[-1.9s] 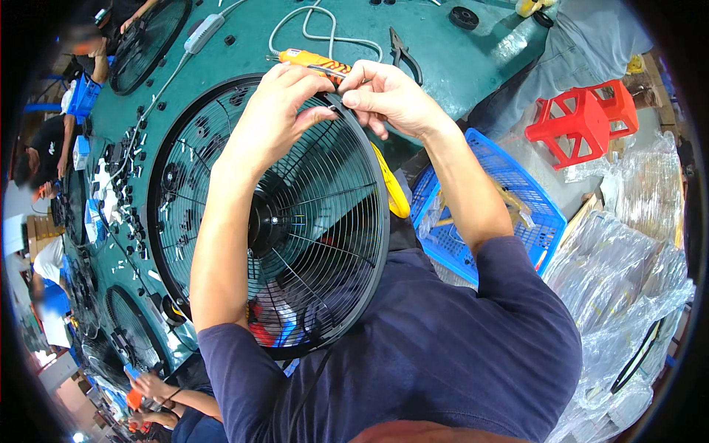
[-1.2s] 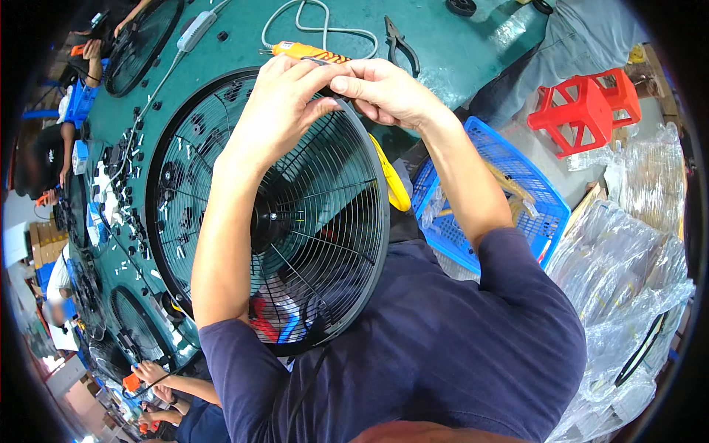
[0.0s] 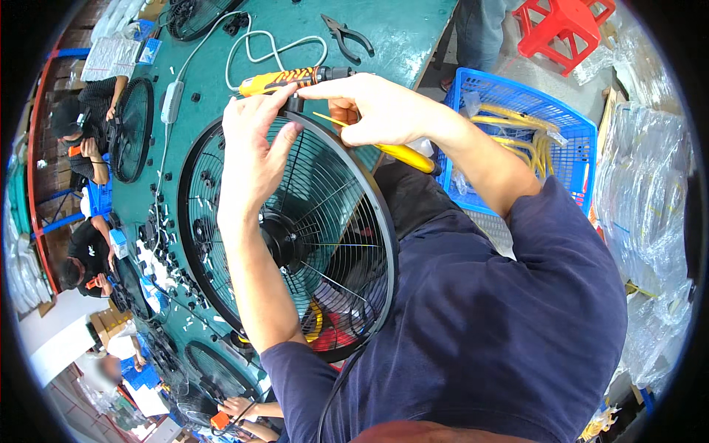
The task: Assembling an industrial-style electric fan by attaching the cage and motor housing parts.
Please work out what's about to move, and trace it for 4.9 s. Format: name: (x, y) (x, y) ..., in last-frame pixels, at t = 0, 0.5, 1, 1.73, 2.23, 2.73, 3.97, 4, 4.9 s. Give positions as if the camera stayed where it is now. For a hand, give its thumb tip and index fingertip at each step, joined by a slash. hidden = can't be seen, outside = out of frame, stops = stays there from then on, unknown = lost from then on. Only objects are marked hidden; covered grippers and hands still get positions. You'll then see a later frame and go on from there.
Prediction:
black wire fan cage with motor: (285, 236) (290, 235) (296, 238) (295, 241) (290, 255) (288, 255) (291, 250) (292, 250) (316, 203)
yellow tubular fan stand: (403, 155) (422, 186) (446, 178) (441, 174) (425, 180) (427, 196) (432, 209) (434, 209) (409, 177)
black round locking knob: hidden (238, 342) (242, 341) (241, 341) (244, 338) (240, 337) (228, 338) (229, 340) (223, 357)
small black cylindrical spacer: (295, 104) (302, 105) (316, 112) (316, 115) (291, 126) (300, 128) (321, 118) (323, 118) hidden
left hand: (291, 125)/(295, 88) (297, 124)/(305, 89) (307, 130)/(317, 94) (309, 136)/(313, 99) (283, 148)/(287, 106) (290, 152)/(295, 105) (323, 136)/(309, 103) (321, 135)/(310, 101) (353, 99)/(323, 66)
right hand: (347, 133)/(301, 93) (376, 174)/(346, 131) (376, 153)/(333, 94) (375, 148)/(325, 110) (360, 149)/(309, 113) (370, 158)/(314, 112) (370, 144)/(325, 100) (374, 148)/(330, 104) (182, 260)/(171, 247)

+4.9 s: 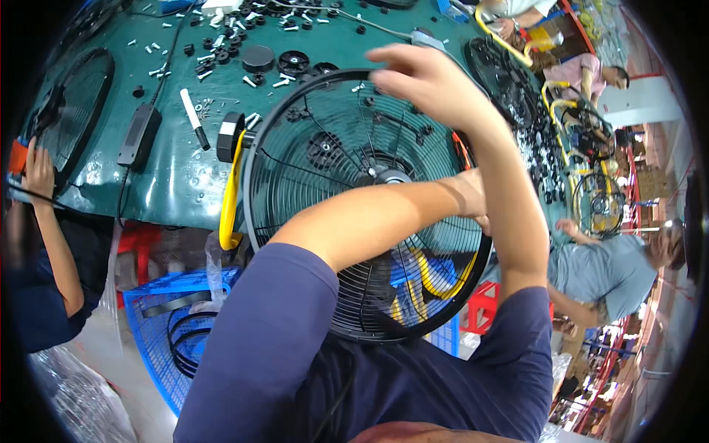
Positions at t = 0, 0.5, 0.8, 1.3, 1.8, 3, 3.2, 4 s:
black wire fan cage with motor: (371, 202) (379, 201) (377, 197) (363, 204) (397, 210) (405, 211) (401, 210) hidden
yellow tubular fan stand: (465, 277) (438, 290) (440, 290) (474, 277) (449, 273) (450, 271) (450, 271) hidden
black round locking knob: (294, 63) (290, 56) (303, 29) (528, 187) (452, 223) (475, 224) (473, 222) (478, 224)
black round locking knob: (229, 137) (244, 146) (242, 145) (209, 134) (343, 163) (375, 166) (363, 161) hidden
left hand: (492, 230)/(501, 207) (489, 217)/(495, 209) (497, 211)/(508, 202) (480, 228)/(488, 199) (452, 216)/(470, 197) stops
right hand: (381, 80)/(375, 58) (290, 62)/(296, 48) (307, 24)/(309, 14) (531, 178)/(532, 167) (441, 236)/(451, 212) (492, 213)/(464, 203) (484, 210)/(468, 203) (483, 222)/(480, 206)

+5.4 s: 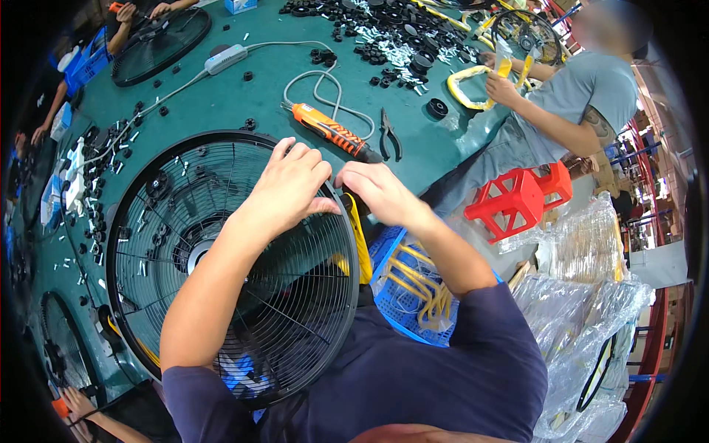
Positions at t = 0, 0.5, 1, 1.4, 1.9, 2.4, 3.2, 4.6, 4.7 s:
yellow tubular fan stand: (363, 255) (362, 254) (362, 247) (360, 243) (361, 242) (359, 245) (355, 241) (346, 245) (345, 244)
black round locking knob: (357, 197) (356, 190) (351, 187) (348, 188) (345, 182) (341, 179) (338, 173) (335, 173) (333, 177)
black round locking knob: (107, 323) (104, 325) (110, 331) (110, 334) (114, 336) (114, 338) (117, 346) (125, 346) (123, 344)
left hand: (329, 208)/(324, 178) (331, 207)/(322, 175) (328, 201)/(316, 169) (332, 204)/(318, 169) (330, 200)/(314, 165) (324, 198)/(311, 164) (319, 195)/(309, 159) (327, 188)/(305, 122) (329, 192)/(311, 128)
right hand: (348, 185)/(338, 171) (348, 177)/(346, 184) (355, 180)/(346, 160) (352, 172)/(341, 161) (351, 183)/(339, 162) (343, 178)/(332, 162) (340, 174)/(332, 160) (333, 164)/(317, 155) (337, 156)/(327, 152)

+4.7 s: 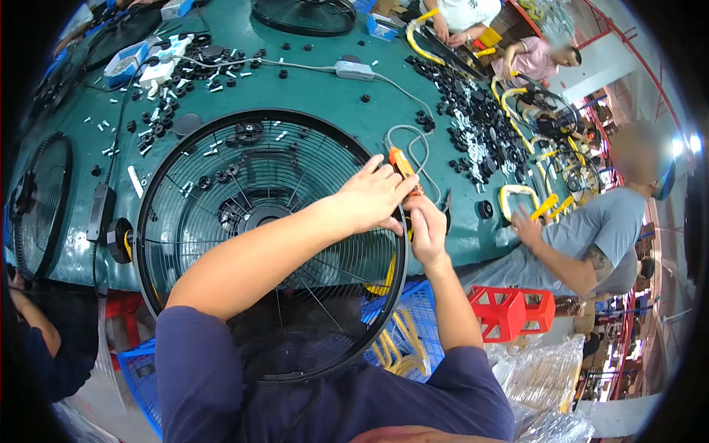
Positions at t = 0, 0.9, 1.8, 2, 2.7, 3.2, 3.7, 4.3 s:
left hand: (397, 231)/(413, 175) (396, 230)/(414, 172) (396, 233)/(415, 174) (393, 235)/(414, 178) (394, 230)/(413, 169) (393, 232)/(413, 170) (394, 232)/(412, 172) (302, 116)/(296, 79)
right hand: (426, 208)/(417, 200) (417, 212)/(410, 205) (418, 213)/(408, 206) (401, 210)/(401, 221) (419, 218)/(412, 206) (412, 220)/(408, 208) (412, 214)/(408, 205) (412, 204)/(407, 211)

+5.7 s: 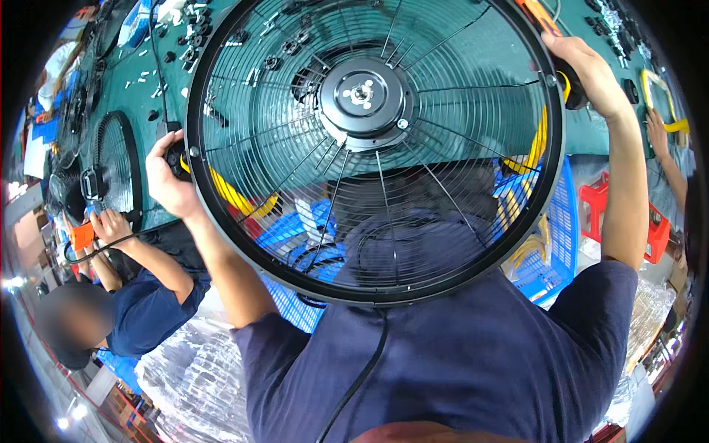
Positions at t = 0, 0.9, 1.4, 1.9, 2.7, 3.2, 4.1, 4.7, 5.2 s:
black wire fan cage with motor: (371, 122) (364, 119) (365, 117) (361, 117) (375, 122) (371, 120) (349, 122) (357, 125) (358, 122)
yellow tubular fan stand: (537, 146) (526, 139) (532, 140) (526, 140) (531, 146) (530, 141) (504, 132) (510, 138) (517, 139)
left hand: (157, 153)/(165, 130) (164, 139)/(186, 140) (159, 138)/(185, 146) (157, 137)/(172, 126) (170, 147)/(173, 135) (156, 140)/(180, 135) (146, 143)/(163, 123) (175, 137)/(192, 132) (165, 135)/(178, 131)
right hand: (557, 38)/(544, 51) (570, 62)/(553, 46) (571, 76)/(554, 58) (582, 67)/(554, 46) (558, 63)/(548, 60) (564, 61)/(553, 52) (588, 49)/(557, 30) (584, 80)/(559, 47) (575, 54)/(554, 40)

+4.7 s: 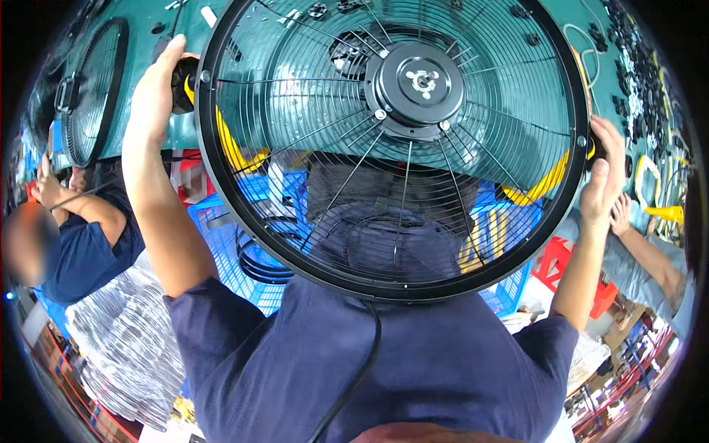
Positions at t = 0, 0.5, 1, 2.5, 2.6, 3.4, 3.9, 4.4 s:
black wire fan cage with motor: (404, 109) (404, 105) (412, 104) (415, 99) (416, 100) (418, 99) (429, 101) (425, 97)
yellow tubular fan stand: (548, 181) (551, 183) (560, 183) (558, 195) (556, 197) (557, 198) (549, 199) (547, 194)
left hand: (178, 52)/(197, 54) (168, 46)/(184, 47) (155, 52)/(178, 39) (164, 63)/(190, 48) (162, 61)/(188, 45) (179, 49)/(196, 67) (162, 50)/(183, 50) (159, 53)/(178, 48)
right hand: (610, 155)/(598, 119) (608, 131)/(592, 110) (600, 130)/(590, 117) (586, 113)/(578, 116) (589, 110)/(576, 115) (603, 137)/(594, 117) (596, 130)/(587, 116) (593, 122)/(583, 114)

